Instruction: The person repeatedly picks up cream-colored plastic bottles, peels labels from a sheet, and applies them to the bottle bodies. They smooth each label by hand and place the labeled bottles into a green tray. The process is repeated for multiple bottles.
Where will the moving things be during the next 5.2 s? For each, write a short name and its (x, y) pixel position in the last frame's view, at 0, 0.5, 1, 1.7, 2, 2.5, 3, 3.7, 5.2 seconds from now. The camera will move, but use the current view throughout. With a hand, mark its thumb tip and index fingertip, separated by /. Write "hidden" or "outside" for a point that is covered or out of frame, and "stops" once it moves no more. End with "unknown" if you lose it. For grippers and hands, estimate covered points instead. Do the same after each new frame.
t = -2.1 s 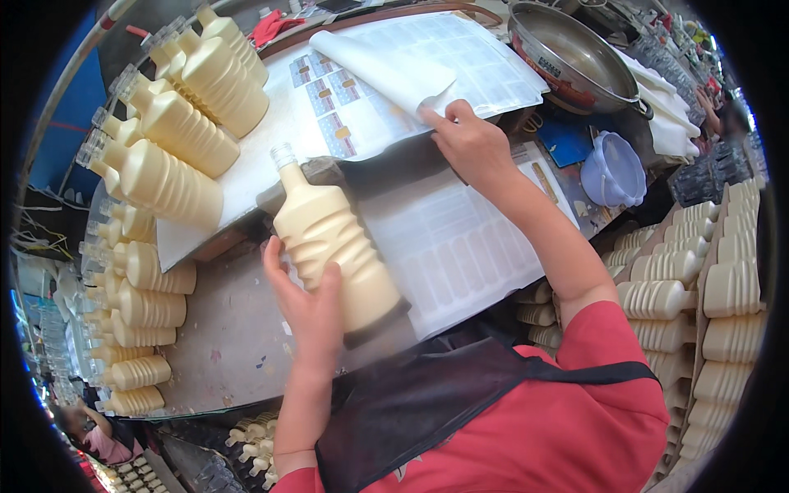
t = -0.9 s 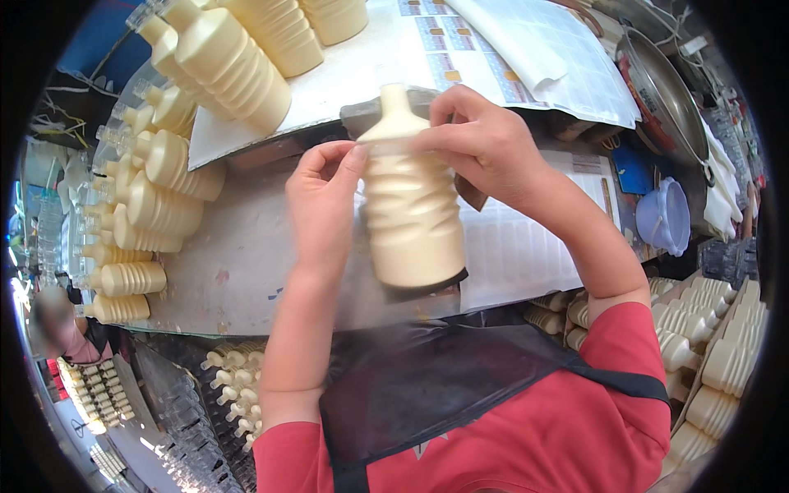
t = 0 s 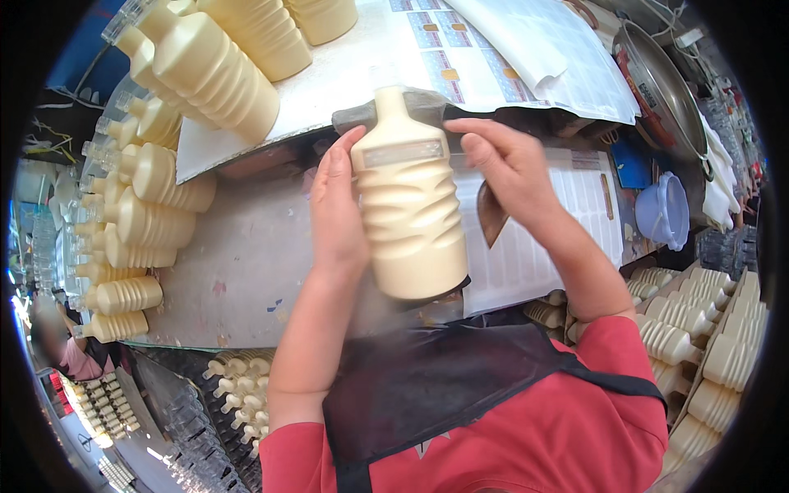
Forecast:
brown scraper card: (489, 214) (472, 214) (466, 217) (581, 56) (651, 46) hidden hidden (569, 231) (566, 237)
white cover paper sheet: (515, 39) (515, 39) (515, 39) (532, 10) (598, 11) (680, 106) (717, 187) (715, 166) (715, 166)
left hand: (341, 146)/(359, 133) (364, 146)/(371, 130) (353, 151)/(361, 135) (318, 156)/(335, 142) (304, 163)/(321, 151) (269, 212)/(279, 201) (284, 301)/(257, 284) (294, 310)/(264, 297) (307, 321)/(282, 305)
right hand: (464, 138)/(452, 125) (431, 143)/(427, 132) (432, 141)/(418, 130) (593, 24)/(584, 19) (666, 16)/(659, 7) unknown

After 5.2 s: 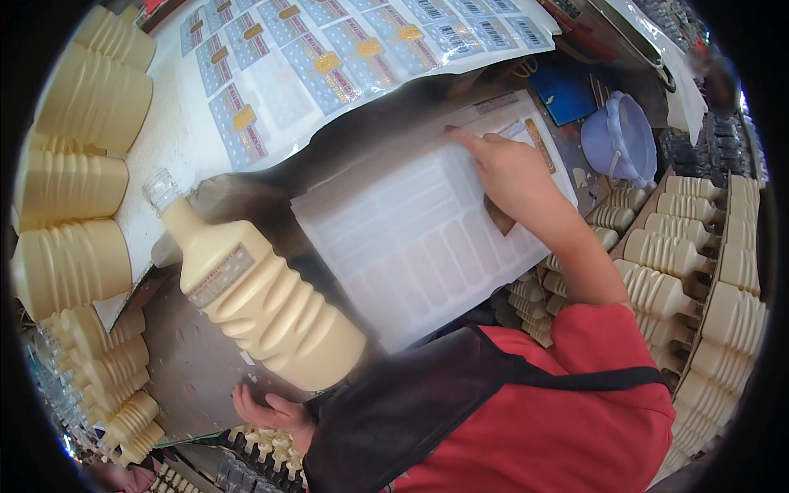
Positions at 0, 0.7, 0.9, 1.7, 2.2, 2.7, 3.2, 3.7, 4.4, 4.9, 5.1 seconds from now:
brown scraper card: (498, 216) (483, 183) (485, 181) (506, 217) (507, 224) (479, 328) (406, 304) (362, 263) (352, 290) stops
translucent label backing sheet: (425, 228) (424, 225) (422, 225) (426, 246) (460, 234) stops
left hand: (266, 393)/(241, 385) (268, 394)/(244, 385) (267, 395)/(244, 385) (268, 393)/(245, 382) (265, 391)/(245, 381) (259, 384)/(239, 378) (221, 350)/(203, 306) (166, 289)/(202, 232) (195, 260)/(210, 233) (198, 262)/(215, 234) (202, 262)/(214, 233)
right hand: (486, 159)/(456, 130) (460, 130)/(453, 130) (459, 129)/(455, 129) (486, 174)/(477, 172) (492, 165)/(473, 147) (442, 282)/(428, 274) (338, 257)/(325, 230) (266, 208)/(266, 186) (251, 237)/(267, 195) (250, 233)/(266, 199) (255, 227)/(270, 197)

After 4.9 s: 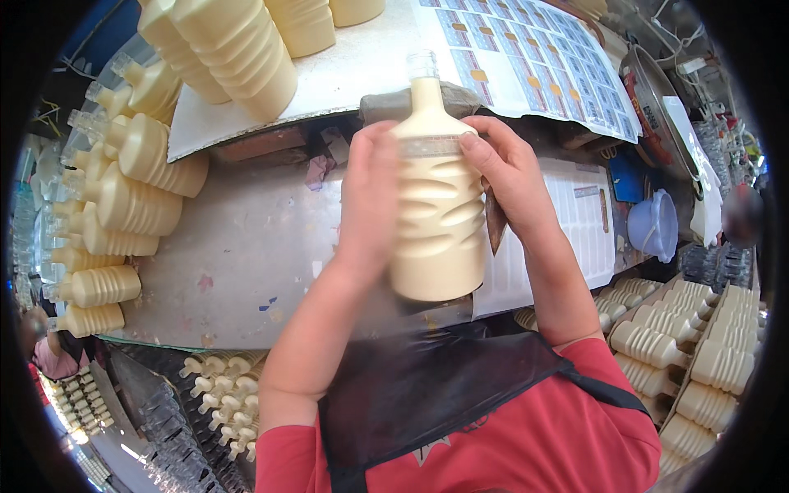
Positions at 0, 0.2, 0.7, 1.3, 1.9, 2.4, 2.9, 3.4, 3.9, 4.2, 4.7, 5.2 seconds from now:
brown scraper card: (496, 222) (493, 223) (515, 229) (501, 245) (485, 230) (496, 228) (503, 227) (507, 223) (498, 219) (489, 222) (489, 205) (485, 154)
left hand: (389, 135)/(402, 130) (393, 138)/(403, 129) (438, 194)/(389, 145) (424, 201)/(382, 146) (406, 144)/(387, 129) (394, 148)/(380, 129) (403, 153)/(369, 127) (453, 192)/(373, 139) (393, 143)/(389, 125) (386, 136)/(404, 131) (384, 135)/(401, 130) (348, 134)/(396, 127)
right hand: (458, 140)/(455, 133) (458, 140)/(456, 134) (491, 148)/(462, 150) (480, 163)/(457, 143) (451, 146)/(454, 137) (476, 144)/(450, 127) (484, 145)/(454, 127) (485, 143)/(453, 136) (475, 132)/(451, 124) (460, 137)/(444, 130) (473, 127)/(452, 127) (499, 152)/(498, 128)

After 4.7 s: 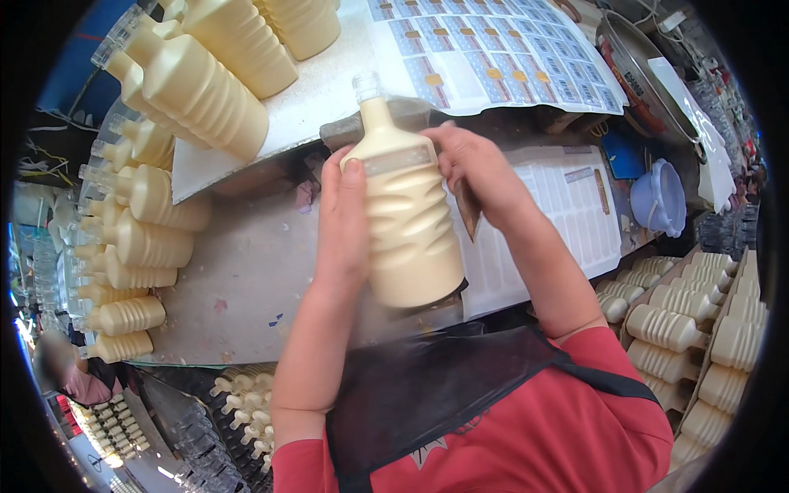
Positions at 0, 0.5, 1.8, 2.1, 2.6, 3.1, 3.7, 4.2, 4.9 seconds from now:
cream ribbed bottle: (404, 214) (403, 216) (405, 217) (403, 218) (402, 222) (406, 220) (400, 249) (380, 219) (393, 218)
brown scraper card: (467, 207) (447, 159) (434, 117) (415, 111) (379, 115) (424, 110) (422, 108) (420, 105) hidden
narrow strip label: (394, 160) (388, 163) (393, 165) (392, 163) (389, 166) (394, 167) (374, 166) (360, 165) (373, 166)
left hand: (347, 159)/(368, 148) (315, 163)/(363, 147) (341, 163)/(367, 152) (326, 161)/(368, 143) (328, 167)/(376, 143) (350, 164)/(368, 149) (314, 160)/(348, 140) (317, 168)/(348, 159) (349, 218)/(338, 192)
right hand: (437, 133)/(421, 135) (460, 154)/(458, 130) (447, 114)/(448, 86) (430, 102)/(426, 76) (394, 115)/(392, 76) (437, 112)/(438, 85) (324, 139)/(328, 109) (428, 121)/(436, 85) (565, 111)/(565, 91)

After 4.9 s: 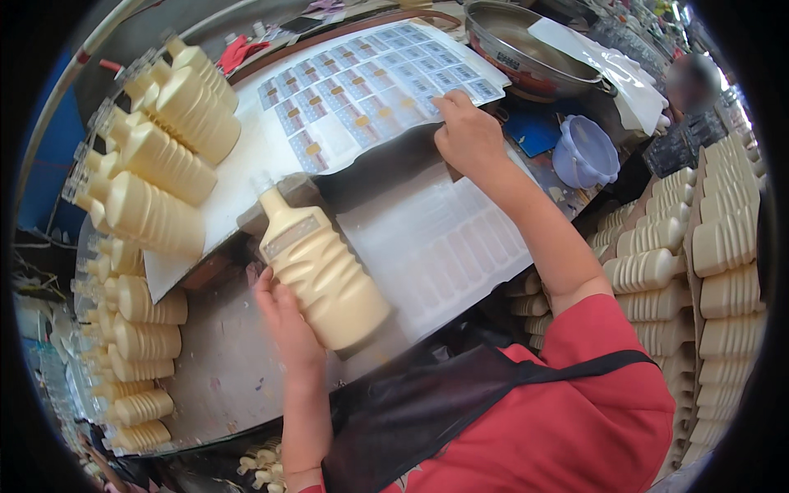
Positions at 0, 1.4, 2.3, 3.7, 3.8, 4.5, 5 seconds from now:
brown scraper card: hidden (419, 336) (414, 327) (408, 331) (410, 325) (365, 318) (372, 281)
left hand: (282, 285)/(271, 266) (332, 318)/(297, 298) (334, 321)/(298, 298) (349, 320)/(300, 298) (348, 320)/(300, 298) (316, 320)/(293, 296) (330, 306)/(294, 292)
right hand: (444, 121)/(438, 103) (386, 310)/(377, 281) (362, 304)/(370, 254) (364, 291)/(369, 257) (367, 283)/(368, 257) (369, 322)/(359, 304) (377, 288)/(368, 268)

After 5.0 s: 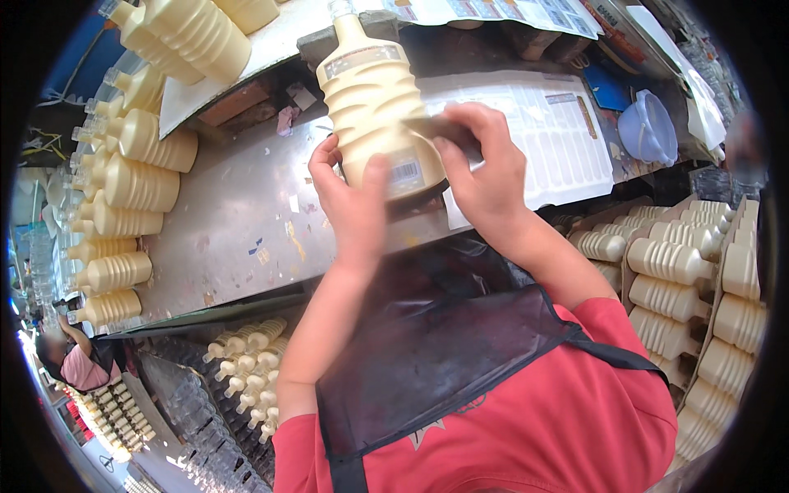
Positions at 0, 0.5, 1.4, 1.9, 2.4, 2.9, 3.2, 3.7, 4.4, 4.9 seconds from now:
cream ribbed bottle: (377, 113) (379, 112) (363, 120) (357, 119) (366, 118) (365, 119) (364, 118) (363, 120) (369, 119) (378, 109)
brown scraper card: (441, 136) hidden hidden (411, 150) (437, 148) (539, 187) (577, 186) (585, 171) (586, 166) (580, 166)
barcode label: (403, 171) (400, 168) (374, 172) (368, 177) (393, 173) hidden hidden hidden hidden hidden
gold strip label: (587, 117) (587, 117) (587, 117) (587, 117) (587, 117) (587, 117) (587, 117) (586, 133) (584, 141) (587, 135)
left hand: (377, 156)/(334, 139) (344, 153)/(340, 137) (383, 192)/(329, 150) (375, 193)/(324, 159) (379, 190)/(331, 160) (391, 188)/(340, 144) (380, 191)/(338, 144) (377, 191)/(336, 145) (383, 195)/(333, 149) (474, 181)/(483, 160)
right hand: (443, 146)/(444, 118) (394, 235)/(383, 225) (414, 218)/(400, 206) (426, 171)/(422, 137) (438, 167)/(439, 145) (546, 138)/(540, 134) (586, 159)/(590, 142) (593, 139)/(584, 124) (589, 134)/(588, 130) (591, 129)/(589, 125)

